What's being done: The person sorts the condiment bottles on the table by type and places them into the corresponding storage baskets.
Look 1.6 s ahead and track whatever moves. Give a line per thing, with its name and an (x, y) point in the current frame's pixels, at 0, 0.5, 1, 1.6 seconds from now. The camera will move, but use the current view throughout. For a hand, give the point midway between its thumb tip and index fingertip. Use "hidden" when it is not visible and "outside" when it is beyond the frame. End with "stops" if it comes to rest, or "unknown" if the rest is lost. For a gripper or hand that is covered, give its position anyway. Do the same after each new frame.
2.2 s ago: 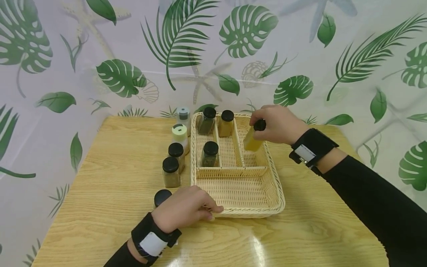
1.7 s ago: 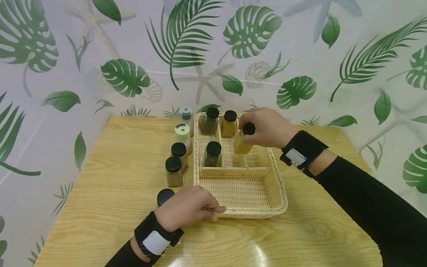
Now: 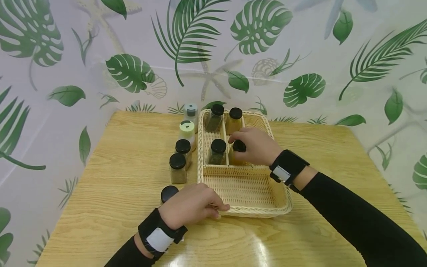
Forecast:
left hand: (230, 208) (227, 207) (219, 209) (184, 186)
right hand: (237, 147) (273, 165) (280, 177) (281, 177)

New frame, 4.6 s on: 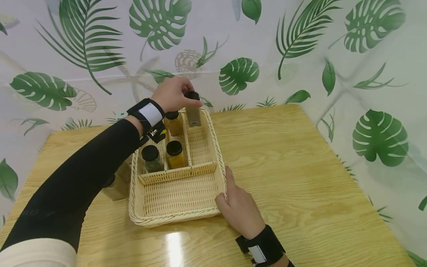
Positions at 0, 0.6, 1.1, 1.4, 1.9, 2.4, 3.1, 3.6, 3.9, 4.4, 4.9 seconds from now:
black-lidded jar of beige powder: (193, 110) (193, 109) (194, 112) (193, 111) (192, 116) stops
left hand: (205, 102) (207, 102) (205, 104) (205, 106) (205, 110) (206, 111) (203, 113) (206, 116) (207, 112) (182, 107) (127, 133)

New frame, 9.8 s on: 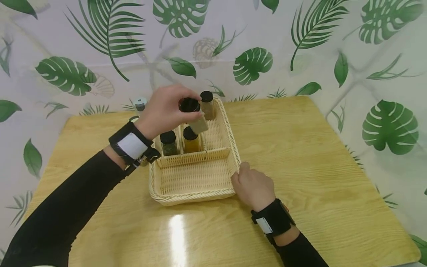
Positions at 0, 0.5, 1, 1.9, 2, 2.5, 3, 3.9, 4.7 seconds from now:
black-lidded jar of tan powder: (195, 116) (208, 110) (212, 108) (211, 116) (211, 116) (210, 119) stops
left hand: (209, 110) (223, 104) (228, 102) (227, 111) (227, 112) (225, 116) (224, 117) (215, 110) (162, 111)

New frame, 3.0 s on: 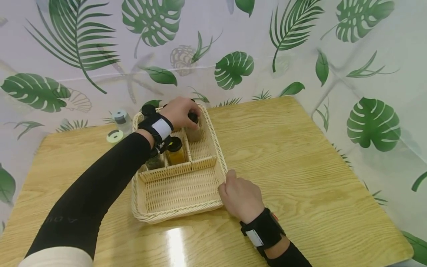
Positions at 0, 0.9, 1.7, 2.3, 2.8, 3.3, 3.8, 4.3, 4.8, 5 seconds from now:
black-lidded jar of brownish powder: (116, 172) (116, 172) (116, 172) (116, 172) (110, 167) (111, 167) (112, 167) (111, 167) (103, 166) (98, 160)
left hand: (208, 123) (197, 117) (140, 122) (129, 145) (135, 154) (135, 156) (135, 156) (134, 154) (126, 152) (122, 148)

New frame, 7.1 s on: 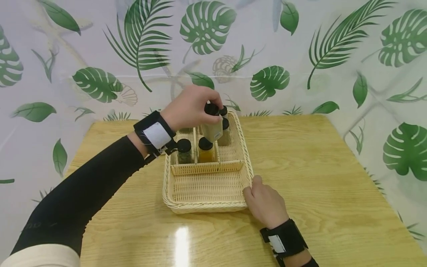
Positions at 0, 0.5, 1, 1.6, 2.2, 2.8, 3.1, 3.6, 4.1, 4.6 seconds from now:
black-lidded jar of brownish powder: (212, 123) (226, 129) (229, 135) (229, 140) (227, 144) stops
left hand: (227, 117) (241, 123) (242, 131) (242, 135) (241, 139) (241, 142) (241, 142) (240, 143) (240, 144) (233, 135)

